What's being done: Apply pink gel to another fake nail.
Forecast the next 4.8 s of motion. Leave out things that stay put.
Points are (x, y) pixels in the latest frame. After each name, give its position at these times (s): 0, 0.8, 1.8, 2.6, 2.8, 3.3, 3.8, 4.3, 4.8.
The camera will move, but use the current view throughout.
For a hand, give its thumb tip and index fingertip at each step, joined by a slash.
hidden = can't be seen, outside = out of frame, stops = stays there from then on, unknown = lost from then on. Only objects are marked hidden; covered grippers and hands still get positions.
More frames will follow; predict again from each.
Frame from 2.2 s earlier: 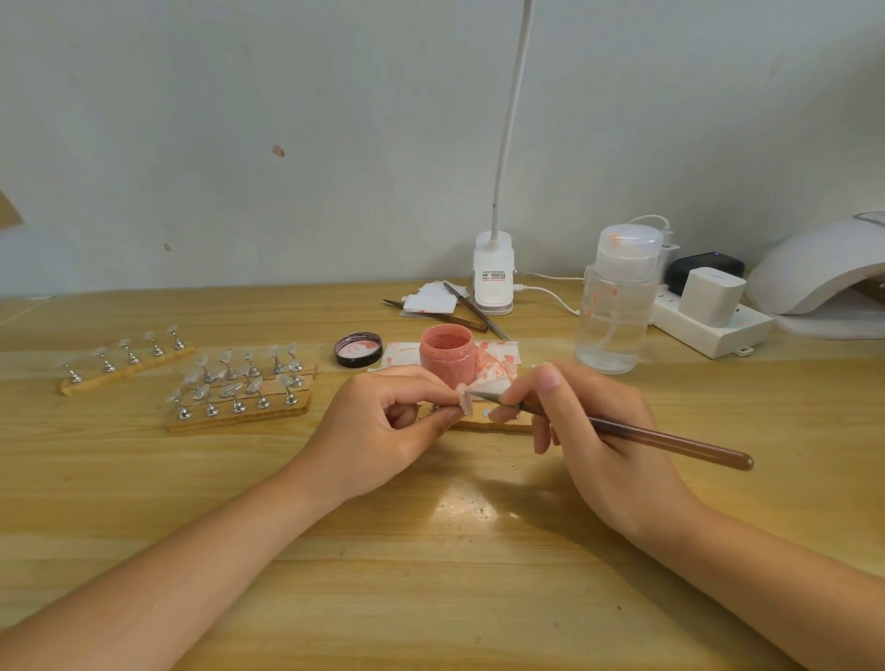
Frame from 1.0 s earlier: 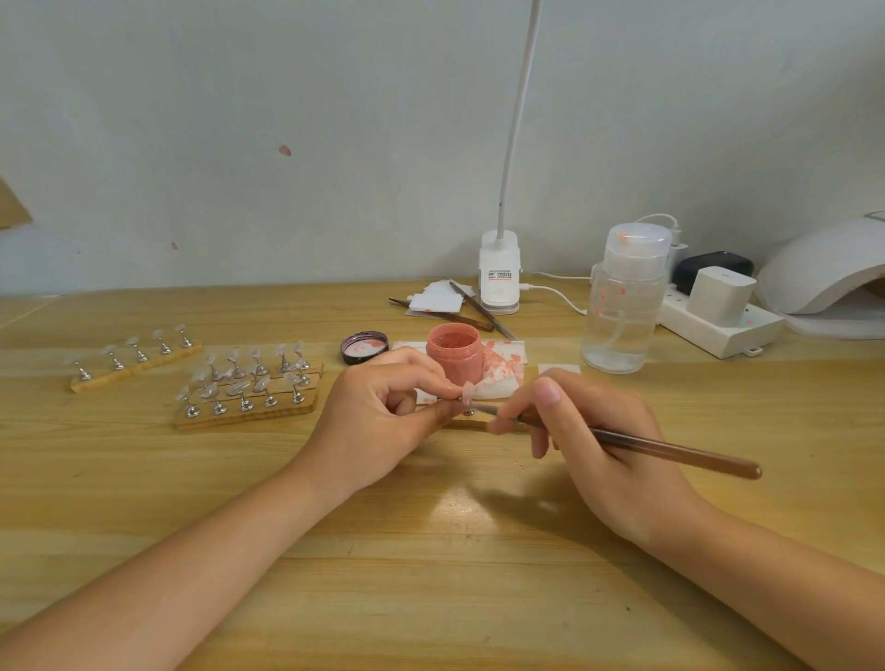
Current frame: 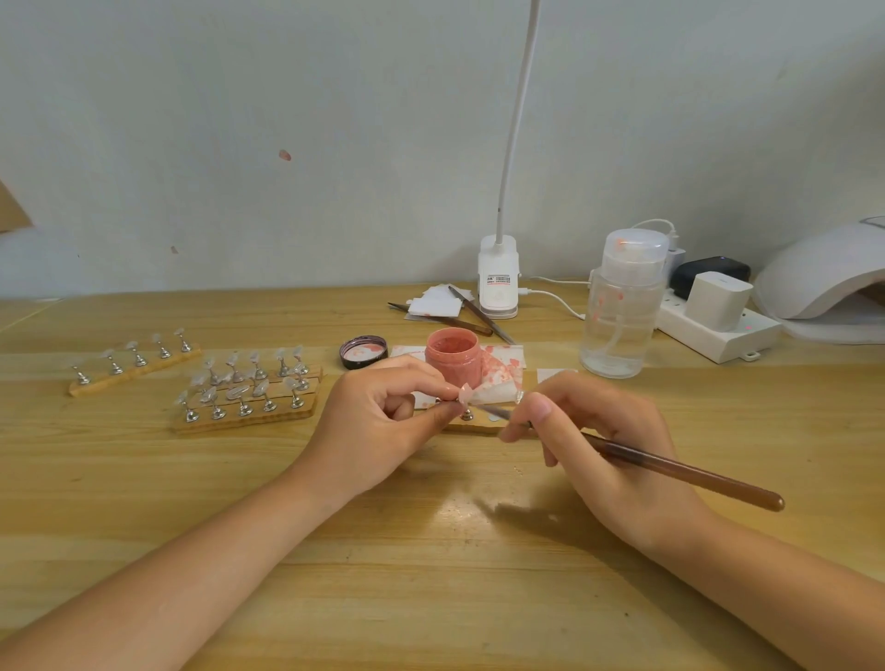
brown-handled nail brush: (631, 455) (558, 450) (578, 424) (557, 434) (558, 426) (572, 430) (574, 440) (561, 446) (633, 267)
fake nail on metal stand: (465, 396) (476, 419) (505, 391) (501, 409) stops
fake nail on metal stand: hidden (523, 408) (523, 408) (523, 408) (523, 408) (522, 403) (503, 405) (486, 411) (445, 376)
left hand: (467, 409)/(469, 401) (479, 430)/(497, 414) (455, 422)/(435, 373) (466, 436)/(442, 385) (466, 435)/(440, 386) (465, 434)/(437, 388) (491, 426)/(467, 391) (485, 422)/(489, 411) (442, 384)/(454, 366)
right hand: (526, 392)/(501, 426) (467, 447)/(476, 389) (497, 402)/(513, 372) (490, 416)/(501, 394) (491, 419)/(502, 385) (510, 415)/(520, 393) (491, 421)/(508, 391) (472, 433)/(494, 392) (588, 213)/(510, 252)

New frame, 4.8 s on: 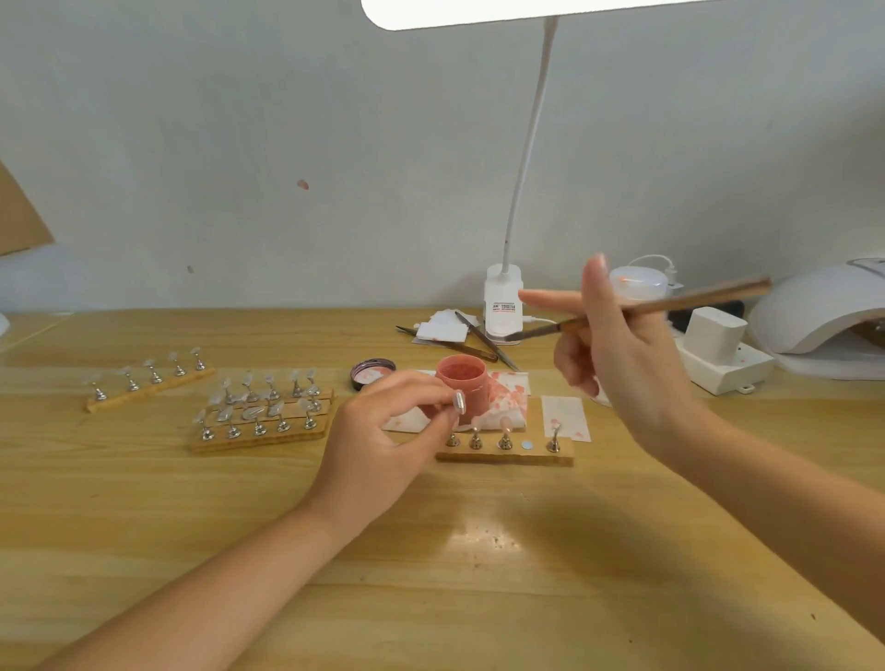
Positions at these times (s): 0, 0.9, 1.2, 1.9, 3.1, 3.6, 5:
brown-handled nail brush: (636, 310) (488, 311) (531, 294) (604, 299) (621, 479) (617, 476) (614, 472)
fake nail on metal stand: (458, 404) (449, 395) (450, 396) (460, 407) (476, 422) stops
left hand: (453, 411)/(466, 394) (449, 404)/(461, 392) (448, 408)/(460, 399) (461, 418)/(470, 414) (470, 432)/(488, 419) (467, 434)/(488, 421) (469, 436)/(489, 428)
right hand: (595, 260)/(522, 290) (434, 313)/(475, 335) (484, 279)/(509, 320) (542, 264)/(558, 317) (565, 405)/(512, 449) stops

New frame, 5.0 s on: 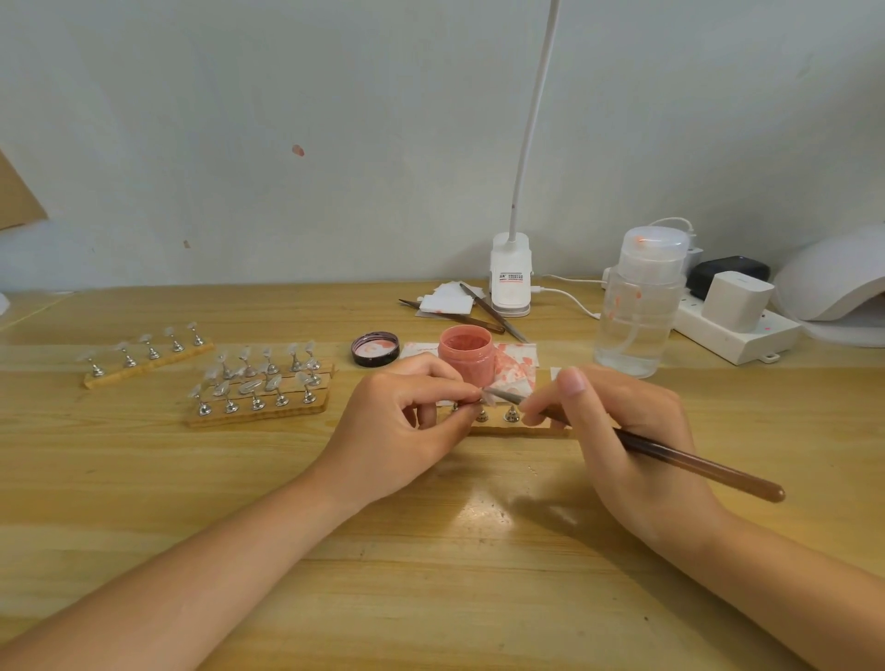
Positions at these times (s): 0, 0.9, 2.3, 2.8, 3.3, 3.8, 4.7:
brown-handled nail brush: (632, 441) (629, 447) (631, 453) (632, 458) (624, 304) (492, 279) (574, 250)
fake nail on metal stand: (483, 396) (476, 388) (475, 389) (476, 390) (466, 372) (463, 364) (454, 370)
left hand: (474, 408)/(495, 398) (479, 400)/(480, 390) (474, 397)/(478, 391) (472, 401)/(478, 392) (460, 384)/(477, 369) (459, 374)/(470, 366) (453, 383)/(465, 379)
right hand: (577, 365)/(520, 415) (562, 370)/(508, 409) (558, 368)/(509, 412) (544, 380)/(506, 428) (532, 277)/(562, 298) (430, 284)/(481, 306) (514, 227)/(548, 273)

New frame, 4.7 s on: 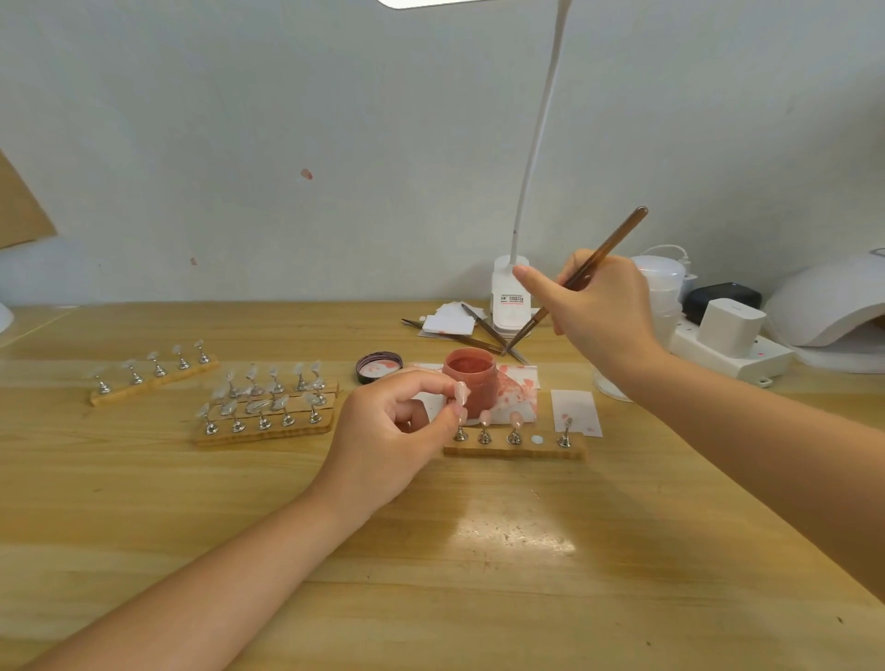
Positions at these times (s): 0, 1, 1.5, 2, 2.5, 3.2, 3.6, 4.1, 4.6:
brown-handled nail brush: (575, 279) (640, 470) (631, 484) (623, 475) (648, 487) (628, 480) (623, 476) (643, 466) (647, 479)
fake nail on metal stand: (460, 394) (480, 409) (482, 413) (482, 412) (483, 413) (481, 411) (480, 408) (480, 401) (481, 401)
left hand: (458, 406)/(471, 403) (483, 421)/(485, 412) (480, 421)/(482, 412) (486, 420)/(484, 414) (484, 422)/(484, 417) (482, 421)/(479, 417) (483, 422)/(481, 417) (479, 412)/(485, 400) (481, 410)/(494, 402)
right hand: (518, 256)/(550, 301) (565, 393)/(521, 421) (551, 410)/(507, 447) (552, 399)/(511, 432) (563, 401)/(513, 446) (551, 398)/(507, 430) (547, 398)/(510, 440) (583, 386)/(528, 420) (570, 395)/(515, 447)

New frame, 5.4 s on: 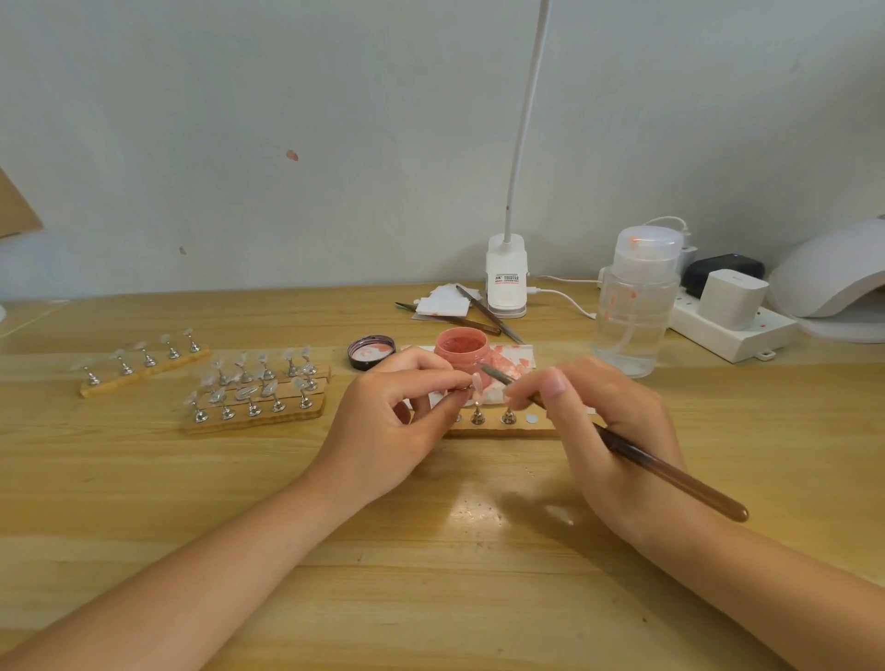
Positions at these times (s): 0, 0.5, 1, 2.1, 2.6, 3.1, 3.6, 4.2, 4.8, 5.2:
brown-handled nail brush: (614, 441) (646, 451) (639, 446) (617, 440) (614, 438) (620, 451) (609, 439) (609, 430) (556, 444) (592, 415)
fake nail on metal stand: (474, 382) (475, 385) (475, 386) (469, 389) (467, 392) (467, 389) (468, 390) (481, 400) (488, 409) (525, 380)
left hand: (469, 393)/(490, 379) (466, 397)/(488, 382) (466, 398)/(486, 382) (471, 398)/(479, 387) (473, 395)/(473, 392) (469, 393)/(470, 392) (473, 394)/(472, 392) (487, 410)/(497, 400) (488, 426)/(507, 411) (491, 409)/(472, 364)
right hand: (544, 366)/(501, 397) (566, 365)/(510, 420) (574, 361)/(511, 420) (558, 367)/(501, 410) (555, 361)/(499, 400) (548, 374)/(494, 433) (538, 371)/(496, 410) (495, 384)/(530, 363) (474, 430)/(497, 372) (514, 399)/(537, 356)

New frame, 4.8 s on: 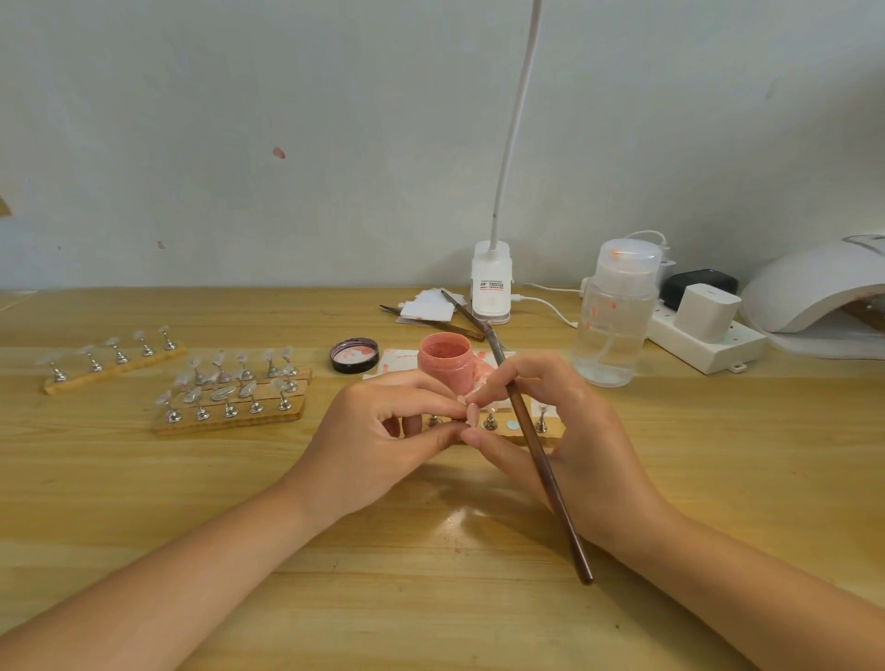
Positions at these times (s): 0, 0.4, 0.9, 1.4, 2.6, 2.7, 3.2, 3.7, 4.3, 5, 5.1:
brown-handled nail brush: (536, 451) (571, 423) (564, 429) (579, 429) (535, 461) (533, 460) (566, 264) (469, 287) (527, 270) (618, 319) (624, 372)
fake nail on metal stand: (470, 415) (508, 387) (513, 411) stops
fake nail on metal stand: (542, 419) (542, 419) (542, 419) (545, 410) (478, 409) (474, 408) (441, 376) (435, 373) (440, 377) (449, 384) (454, 387)
left hand: (470, 431)/(489, 417) (473, 415)/(455, 369) (464, 436)/(432, 391) (458, 438)/(431, 397) (485, 422)/(479, 410) (476, 413)/(476, 407) (437, 385)/(454, 371) (434, 382)/(445, 372) (437, 387)/(452, 375) (441, 396)/(457, 380) (447, 400)/(464, 387)
right hand: (456, 436)/(480, 378) (496, 405)/(519, 363) (501, 414)/(519, 381) (520, 420)/(532, 383) (470, 427)/(481, 390) (459, 435)/(478, 387) (506, 232)/(474, 277) (410, 293)/(461, 317) (481, 239)/(508, 292) (590, 267)/(535, 298) (577, 318)/(533, 333)

